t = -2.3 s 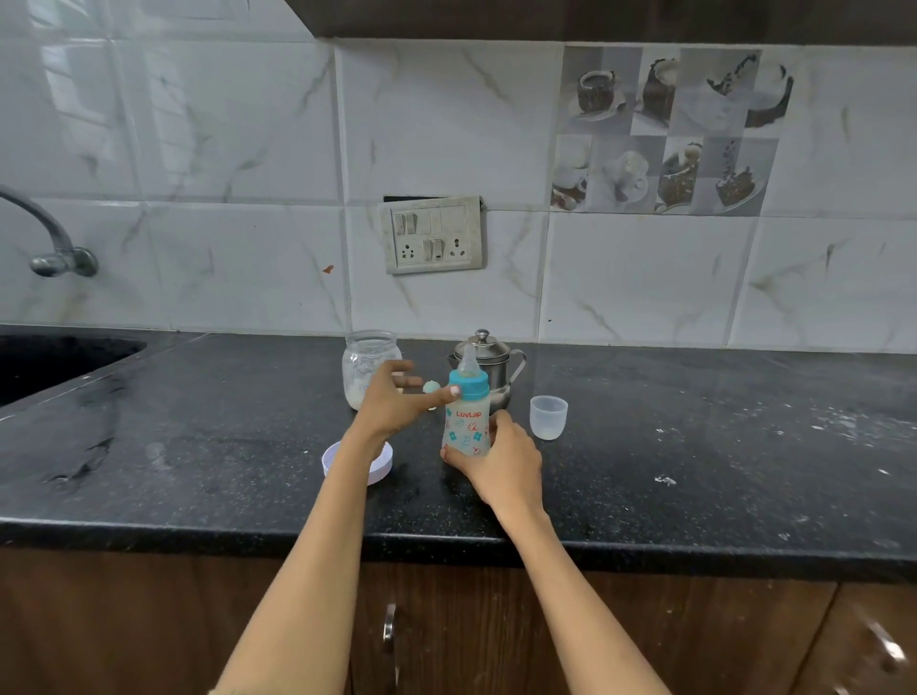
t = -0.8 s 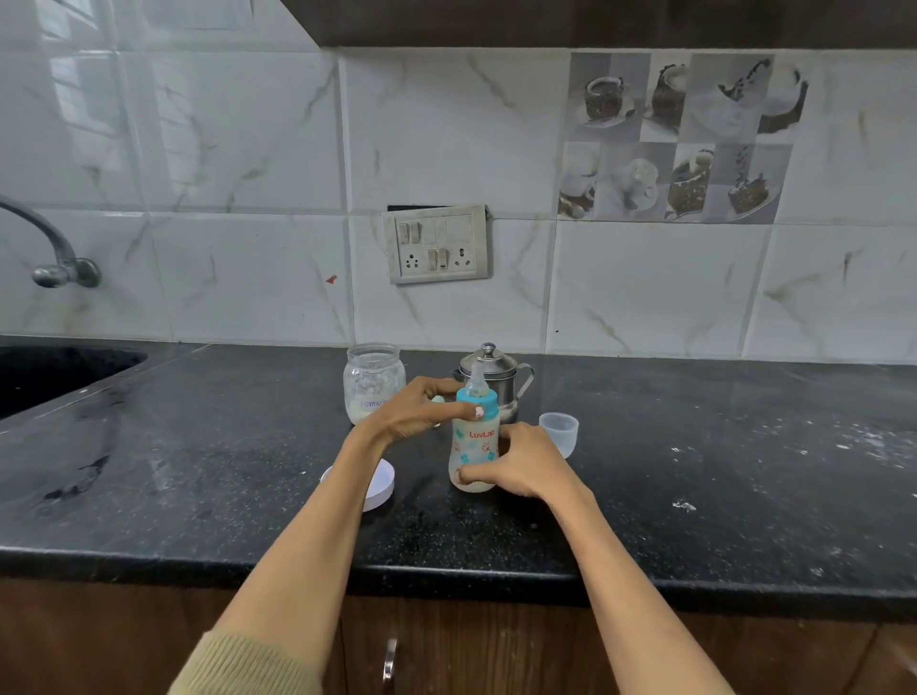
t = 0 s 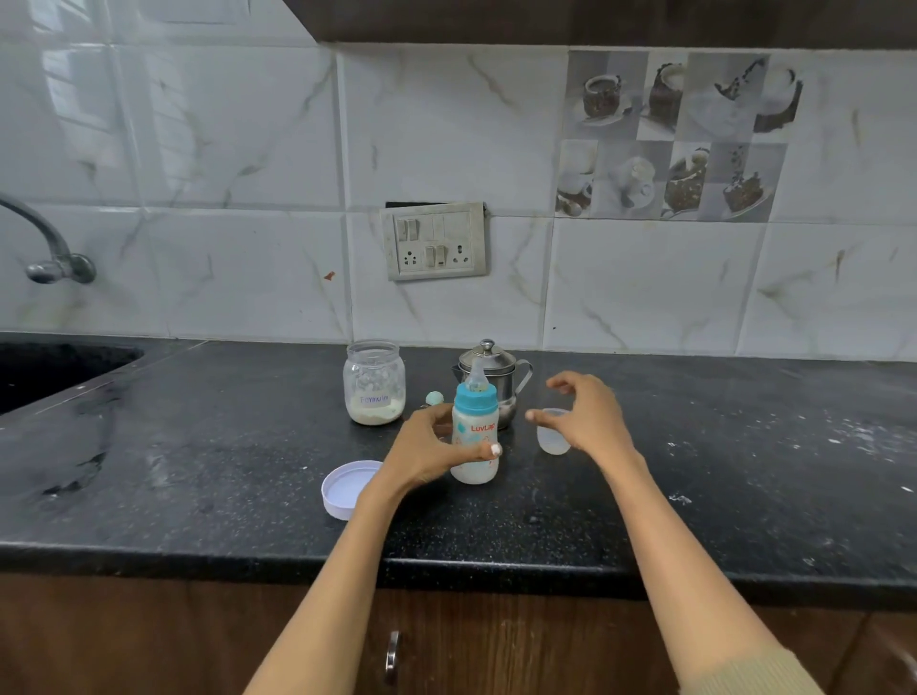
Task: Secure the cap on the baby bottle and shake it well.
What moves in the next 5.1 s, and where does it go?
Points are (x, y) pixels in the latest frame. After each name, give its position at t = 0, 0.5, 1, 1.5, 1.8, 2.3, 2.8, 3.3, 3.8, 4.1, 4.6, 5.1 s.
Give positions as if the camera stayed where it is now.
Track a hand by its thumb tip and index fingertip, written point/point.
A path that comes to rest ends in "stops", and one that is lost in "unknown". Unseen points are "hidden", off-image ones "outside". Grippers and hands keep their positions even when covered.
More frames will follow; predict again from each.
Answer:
baby bottle with blue collar: (476, 430) (475, 430) (475, 432) (475, 434) (476, 434) (475, 434) (475, 429) (477, 422) (533, 339) (497, 403) (510, 381) (485, 419)
clear plastic bottle cap: (553, 431) (547, 404) (488, 360) (474, 376) (475, 380) (474, 383) (475, 373) (477, 373) (566, 293) (508, 346) (536, 331) (481, 364)
left hand: (496, 449)/(480, 415) (492, 454)/(479, 423) (493, 455)/(476, 425) (493, 455)/(475, 425) (492, 453)/(475, 424) (492, 455)/(477, 426) (486, 473)/(474, 429) (493, 473)/(467, 424) (441, 460)/(438, 418) (436, 464)/(438, 423) stops
right hand: (524, 414)/(547, 383) (519, 412)/(531, 387) (490, 382)/(463, 340) (484, 393)/(440, 377) (480, 401)/(444, 384) (473, 410)/(440, 357) (447, 451)/(509, 355) (452, 437)/(496, 355) (499, 361)/(574, 292) (480, 406)/(530, 324) (487, 405)/(533, 329) (473, 429)/(506, 344)

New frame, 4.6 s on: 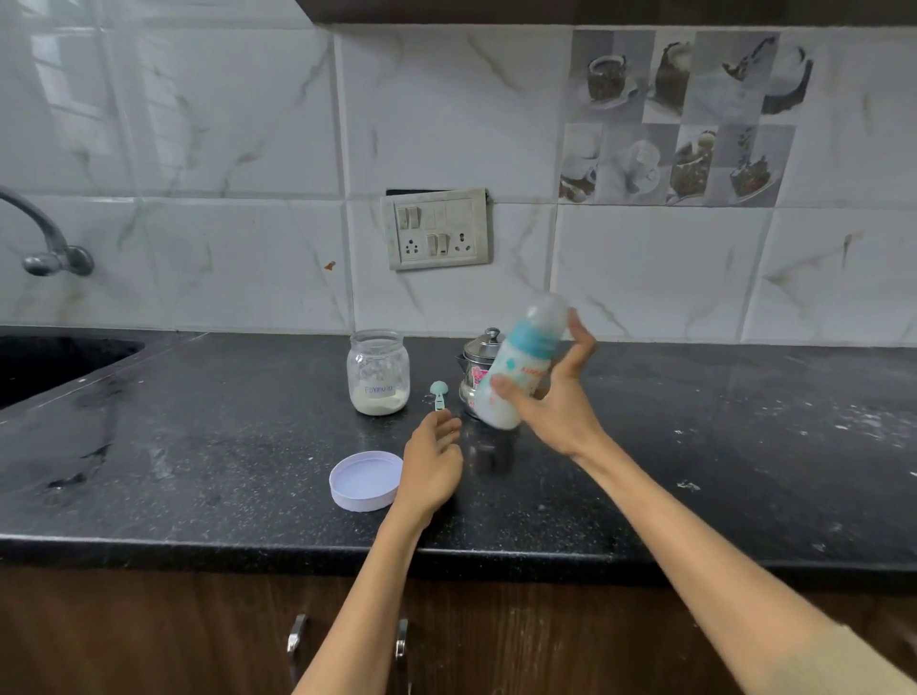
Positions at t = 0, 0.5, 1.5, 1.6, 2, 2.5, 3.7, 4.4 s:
baby bottle with blue collar: (517, 370) (492, 408) (494, 413) (508, 381) (517, 384) (500, 416) (502, 395) (500, 397)
clear plastic bottle cap: (545, 318) (488, 352) (490, 356) (534, 329) (544, 334) (497, 359) (502, 341) (499, 342)
right hand: (494, 393)/(541, 316) (480, 418)/(513, 332) (482, 424)/(513, 340) (491, 408)/(529, 332) (499, 410)/(541, 337) (487, 424)/(513, 345) (491, 405)/(520, 325) (489, 405)/(510, 331)

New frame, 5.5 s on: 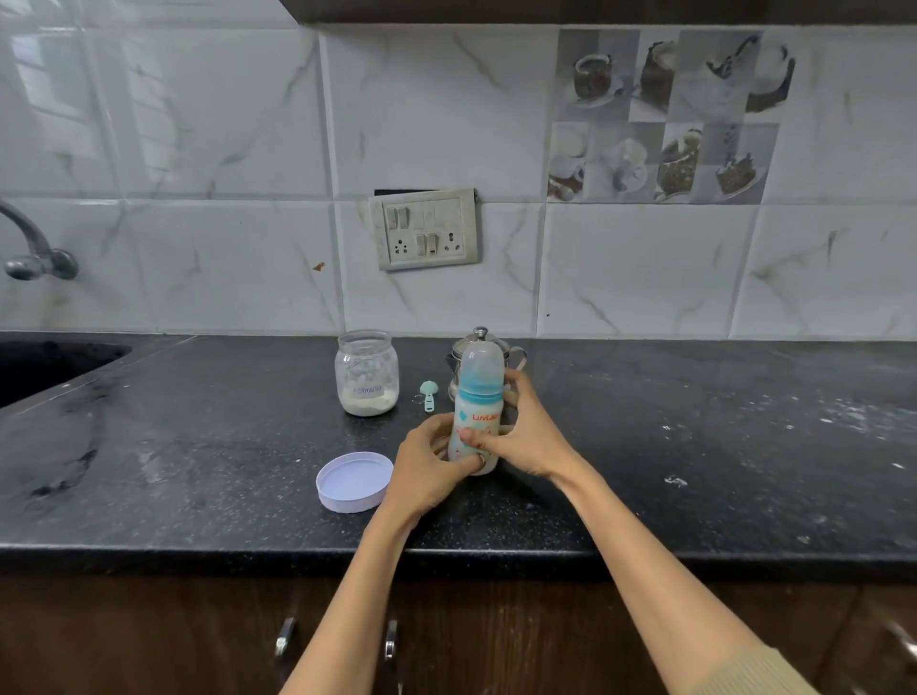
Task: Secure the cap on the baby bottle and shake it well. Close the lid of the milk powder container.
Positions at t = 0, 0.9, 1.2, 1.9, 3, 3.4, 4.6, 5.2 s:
baby bottle with blue collar: (477, 420) (473, 422) (525, 410) (569, 378) stops
clear plastic bottle cap: (481, 364) (475, 365) (528, 356) (573, 334) stops
lavender jar lid: (354, 480) (354, 480) (354, 480) (354, 480) (363, 473) (370, 415) (363, 336) (364, 337)
left hand: (480, 462)/(468, 418) (470, 462)/(464, 421) (522, 446)/(513, 411) (567, 407)/(553, 382) (396, 481)/(347, 449) (403, 410)/(367, 440) (396, 362)/(357, 355) (395, 363)/(357, 358)
right hand: (459, 437)/(488, 374) (487, 457)/(486, 416) (533, 440)/(534, 405) (580, 407)/(581, 381) (365, 533)/(387, 444) (363, 466)/(390, 396) (381, 350)/(338, 335) (354, 350)/(352, 319)

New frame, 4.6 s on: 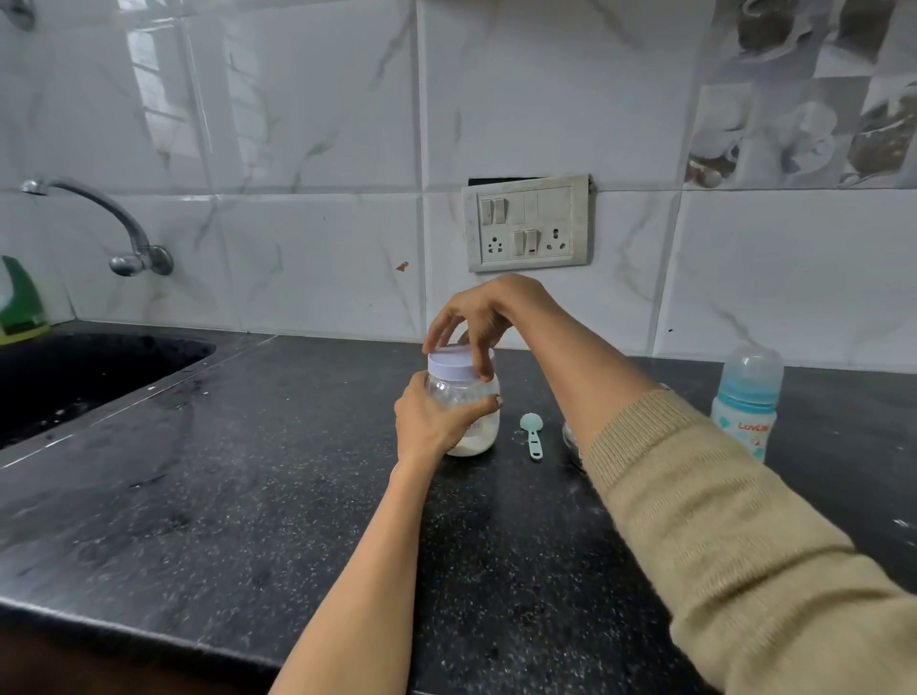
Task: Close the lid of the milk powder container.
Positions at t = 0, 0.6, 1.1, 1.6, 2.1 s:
right hand: (483, 380)/(429, 356) (450, 380)/(445, 336) (416, 338)/(482, 334) (433, 374)/(479, 350) (420, 363)/(465, 356)

